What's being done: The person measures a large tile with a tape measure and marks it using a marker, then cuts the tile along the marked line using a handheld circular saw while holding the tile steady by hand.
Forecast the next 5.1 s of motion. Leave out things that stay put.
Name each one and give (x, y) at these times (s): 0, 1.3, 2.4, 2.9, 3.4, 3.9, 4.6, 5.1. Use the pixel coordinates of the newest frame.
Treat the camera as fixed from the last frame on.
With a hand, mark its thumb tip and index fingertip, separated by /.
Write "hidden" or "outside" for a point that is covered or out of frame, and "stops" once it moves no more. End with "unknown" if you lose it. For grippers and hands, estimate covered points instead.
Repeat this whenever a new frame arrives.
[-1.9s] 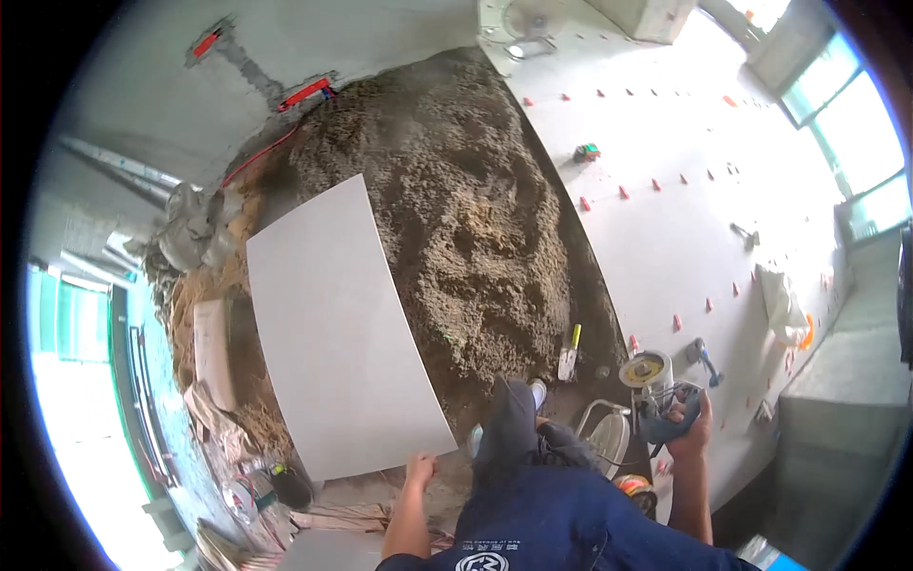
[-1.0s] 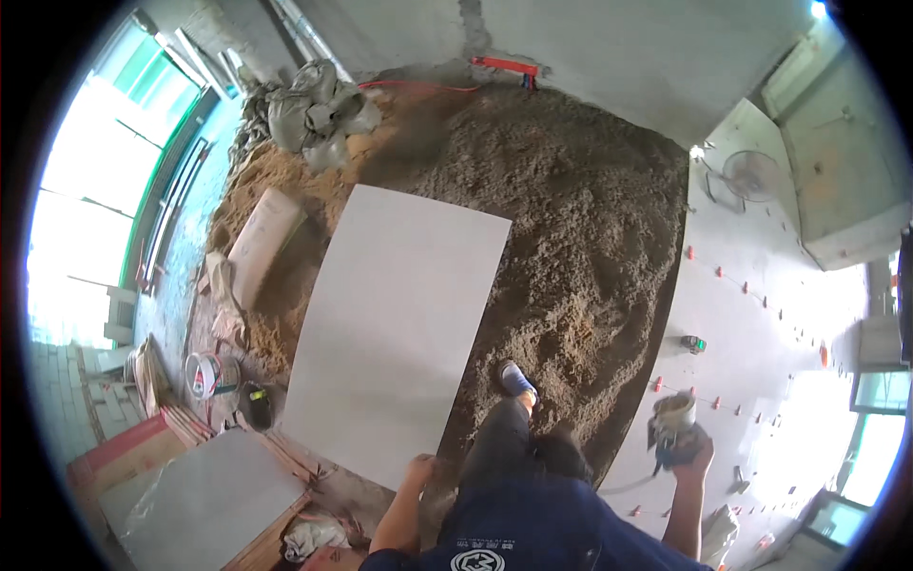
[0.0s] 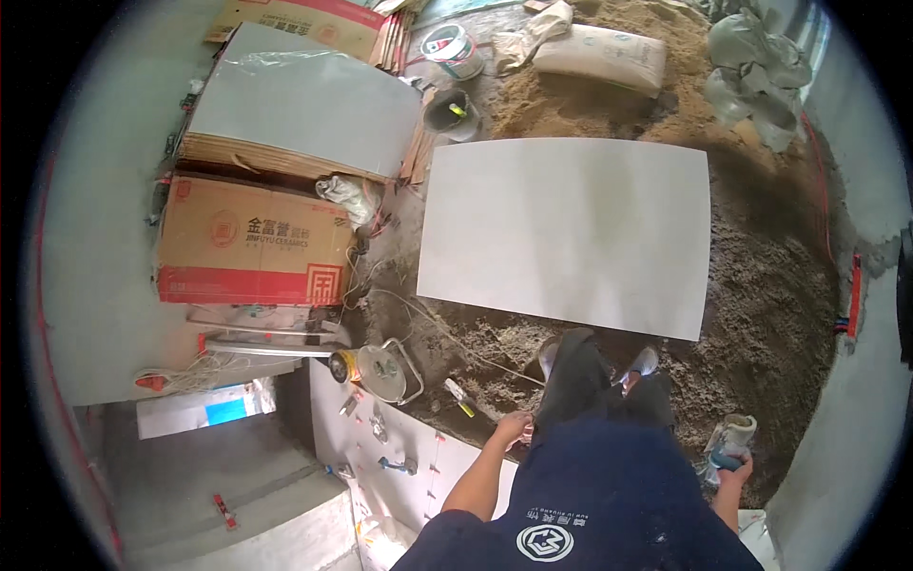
handheld circular saw with blue handle: (729, 448) (711, 341) (711, 329) (709, 329) (710, 329) (706, 332) stops
left hand: (530, 419)/(532, 421) (582, 255)/(567, 222) (577, 250)/(562, 213) (580, 248)/(566, 213) (579, 249)/(566, 216) (582, 251)/(567, 214) stops
right hand: (744, 452)/(740, 451) (704, 358)/(712, 358) (707, 340)/(711, 341) (706, 341)/(710, 341) (706, 339)/(710, 340) (704, 343)/(709, 344) stops

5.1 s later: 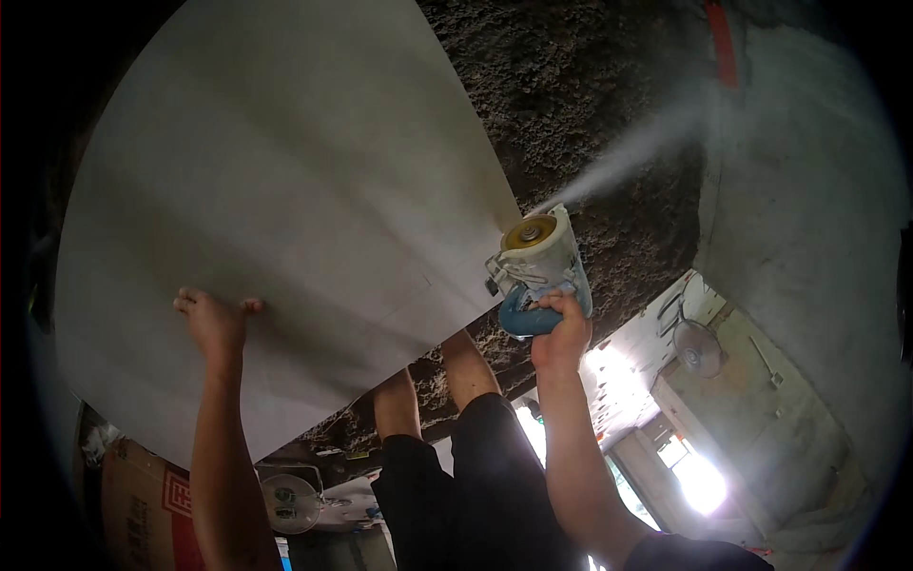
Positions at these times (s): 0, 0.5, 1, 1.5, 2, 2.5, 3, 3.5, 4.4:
handheld circular saw with blue handle: (541, 271) (541, 272) (541, 275) (538, 280) (536, 278) (534, 281) (531, 286) (529, 290) (520, 299)
right hand: (555, 300)/(562, 289) (557, 299)/(561, 291) (556, 302)/(561, 293) (553, 310)/(558, 299) (551, 308)/(558, 297) (549, 312)/(555, 300) (547, 316)/(554, 305) (544, 320)/(551, 310) (537, 333)/(545, 322)

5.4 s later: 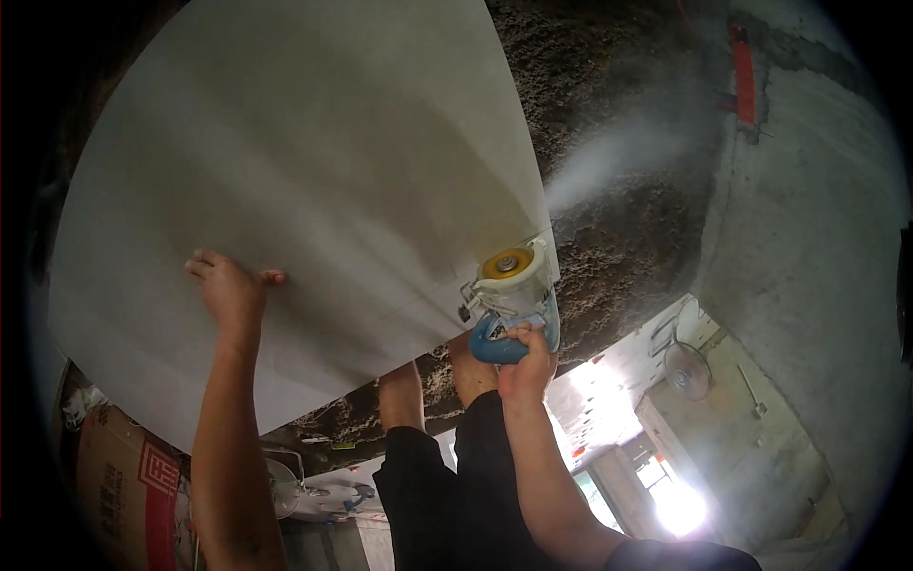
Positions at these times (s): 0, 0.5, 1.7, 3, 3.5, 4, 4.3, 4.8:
handheld circular saw with blue handle: (512, 300) (510, 303) (503, 309) (580, 288) (598, 278) (533, 53) (503, 95) (506, 170)
left hand: (276, 278)/(195, 253) (277, 280)/(196, 256) (284, 280)/(197, 257) (294, 268)/(212, 246) (304, 264)/(223, 245) (312, 263)/(228, 246) (310, 266)/(228, 251) (298, 258)/(219, 242)
right hand: (523, 335)/(533, 323) (520, 336)/(531, 327) (511, 344)/(521, 333) (608, 329)/(605, 317) (654, 309)/(645, 301) (600, 106)/(596, 73) (568, 147)/(559, 110) (591, 211)/(567, 170)

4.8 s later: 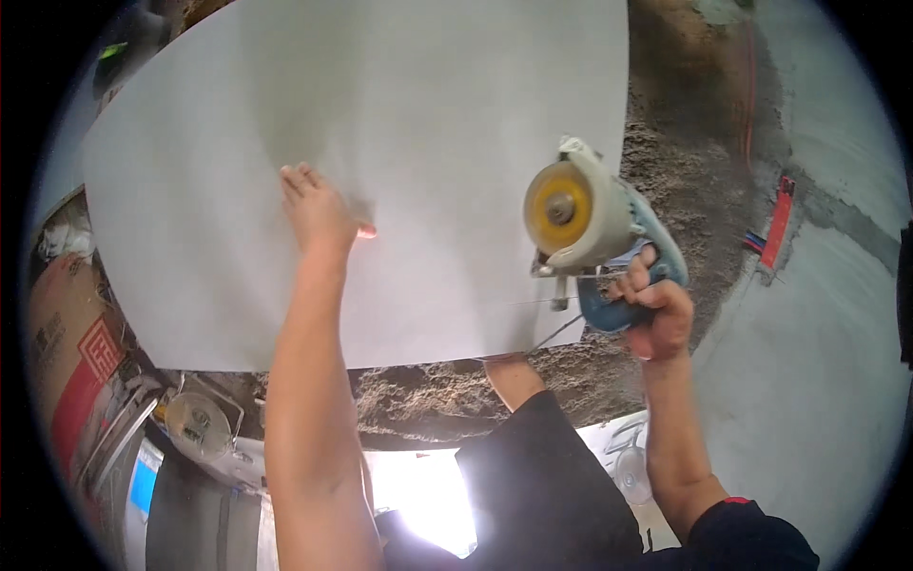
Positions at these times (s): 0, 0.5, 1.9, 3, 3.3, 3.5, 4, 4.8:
handheld circular saw with blue handle: (599, 236) (664, 69) outside outside outside outside stops
right hand: (651, 292)/(643, 255) (699, 118)/(702, 98) outside stops

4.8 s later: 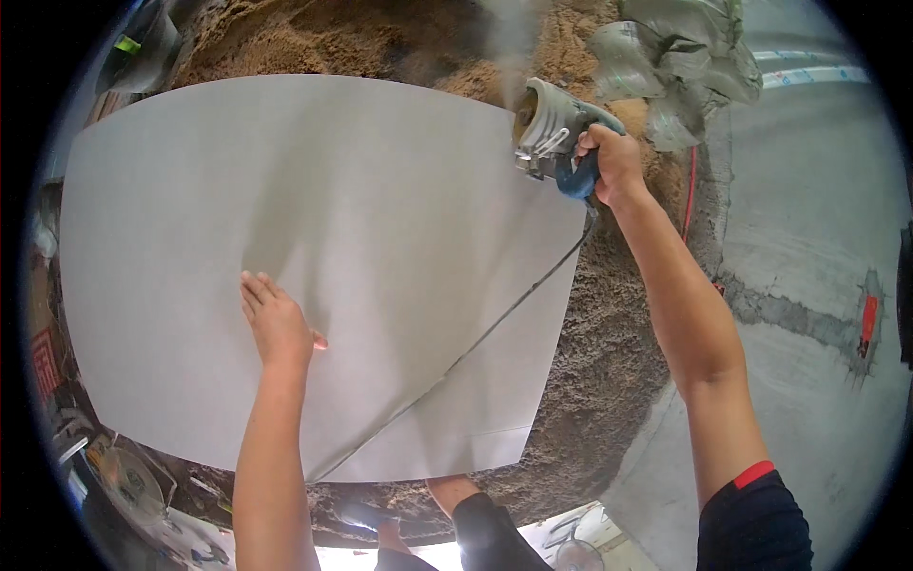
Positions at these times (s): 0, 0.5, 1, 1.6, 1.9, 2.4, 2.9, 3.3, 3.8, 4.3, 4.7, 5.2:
left hand: (317, 342)/(257, 277) (318, 340)/(256, 273) (316, 338)/(256, 269) (295, 363)/(243, 307) (286, 385)/(231, 345) (283, 381)/(228, 341) (283, 374)/(222, 329) (278, 370)/(219, 324) (274, 369)/(215, 322) (271, 365)/(211, 315) (269, 360)/(209, 309) (269, 356)/(206, 303)

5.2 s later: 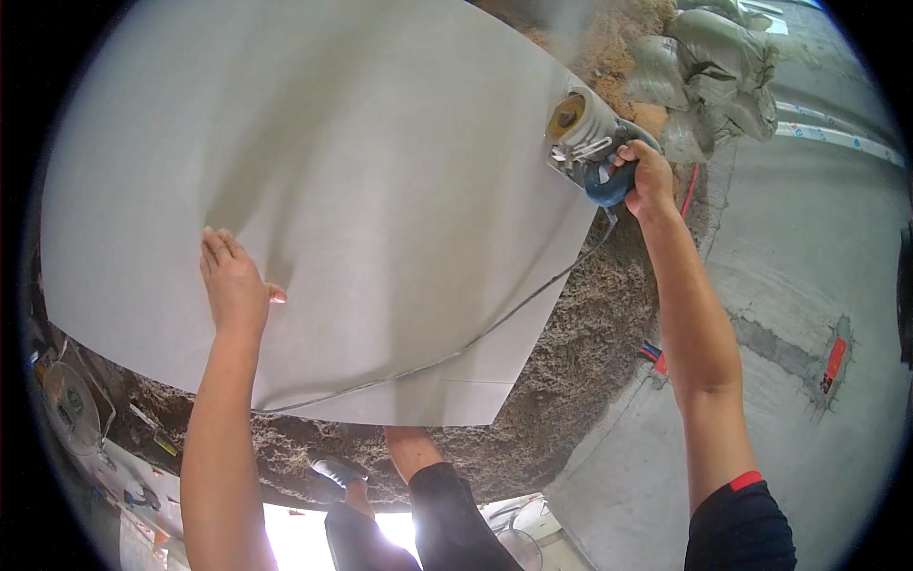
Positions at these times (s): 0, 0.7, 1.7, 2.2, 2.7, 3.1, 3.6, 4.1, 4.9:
left hand: (273, 295)/(218, 234) (273, 286)/(217, 220) (270, 278)/(214, 206) (269, 277)/(209, 205) (248, 306)/(191, 248) (242, 301)/(187, 241) (237, 297)/(184, 234) stops
right hand: (625, 146)/(624, 147) (627, 151)/(627, 149) (626, 150)/(627, 149) (621, 153)/(619, 152) (625, 154)/(626, 157) (628, 155)/(625, 154) (628, 152)/(626, 152) (629, 153)/(627, 152) (630, 166)/(627, 165)

